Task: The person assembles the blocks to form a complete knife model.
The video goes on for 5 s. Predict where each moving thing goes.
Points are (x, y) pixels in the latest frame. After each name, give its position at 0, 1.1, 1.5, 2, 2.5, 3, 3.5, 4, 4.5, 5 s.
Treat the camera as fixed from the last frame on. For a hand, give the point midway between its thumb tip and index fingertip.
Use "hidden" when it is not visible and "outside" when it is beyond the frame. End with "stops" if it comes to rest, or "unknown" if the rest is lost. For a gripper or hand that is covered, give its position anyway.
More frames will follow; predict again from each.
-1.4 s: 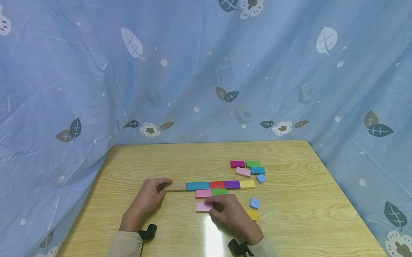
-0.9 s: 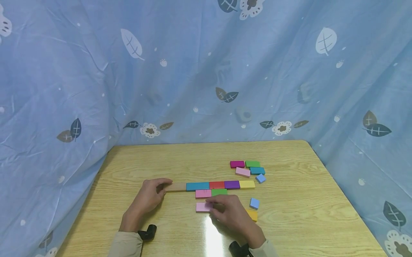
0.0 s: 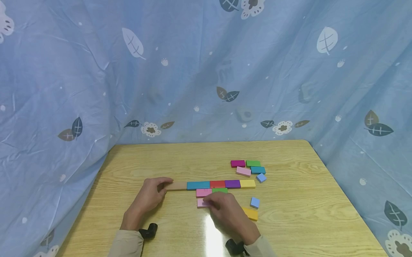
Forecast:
orange rectangular block: (250, 213) (250, 213) (250, 213) (250, 213) (250, 213) (250, 213) (249, 212) (248, 211) (238, 199) (225, 197)
right hand: (205, 205) (204, 203) (206, 204) (240, 202) (262, 211) (259, 214) (255, 216) (255, 213) (245, 202) (232, 199)

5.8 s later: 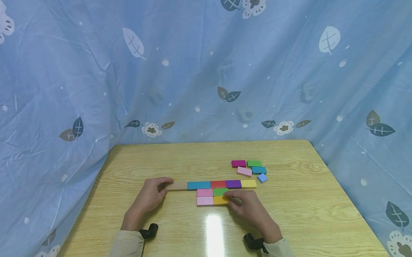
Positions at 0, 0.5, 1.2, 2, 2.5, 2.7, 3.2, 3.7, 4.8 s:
left hand: (171, 187) (171, 187) (171, 187) (171, 186) (172, 186) (172, 186) (182, 186) (199, 196) (206, 205)
right hand: (227, 202) (227, 201) (226, 201) (225, 201) (225, 200) (228, 196) (251, 181) (272, 171) (265, 169)

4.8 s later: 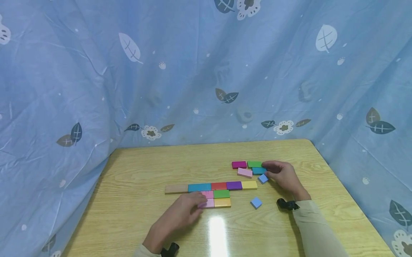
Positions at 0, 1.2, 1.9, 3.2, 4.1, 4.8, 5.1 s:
short teal rectangular block: (259, 171) (279, 181) (261, 195) (213, 216) (206, 212) stops
right hand: (266, 169) (287, 183) (269, 196) (219, 218) (211, 215) (211, 215) (219, 204)

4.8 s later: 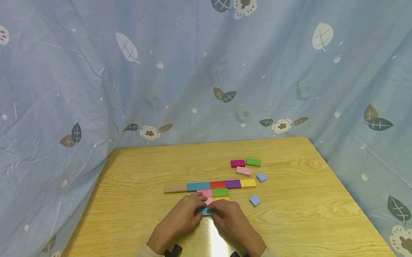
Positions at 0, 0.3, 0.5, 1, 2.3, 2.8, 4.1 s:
green rectangular block: (253, 163) (253, 163) (253, 163) (253, 163) (253, 162) (253, 162) (247, 185)
right hand: (210, 213) (218, 202) (235, 183) (258, 157) (259, 161) (259, 162) (254, 186)

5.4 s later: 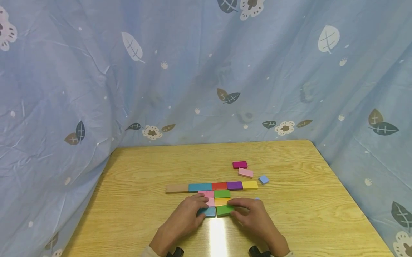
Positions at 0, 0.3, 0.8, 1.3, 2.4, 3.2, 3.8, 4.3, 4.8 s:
left hand: (207, 213) (208, 213) (208, 213) (208, 213) (209, 212) (227, 214) stops
right hand: (231, 210) (229, 211) (228, 212) (228, 213) (231, 208) (254, 183) (259, 173) (257, 170) (254, 172)

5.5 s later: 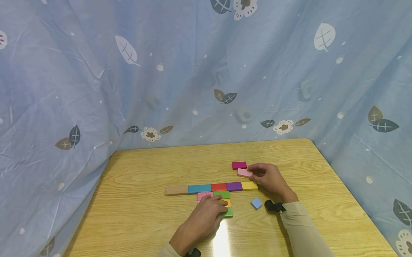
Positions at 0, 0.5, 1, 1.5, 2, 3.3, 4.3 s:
light pink rectangular block: (245, 173) (248, 172) (261, 182) (262, 188) (248, 192) (237, 194) (237, 194)
right hand: (250, 175) (255, 173) (269, 183) (271, 190) (255, 193) (243, 194) (242, 194)

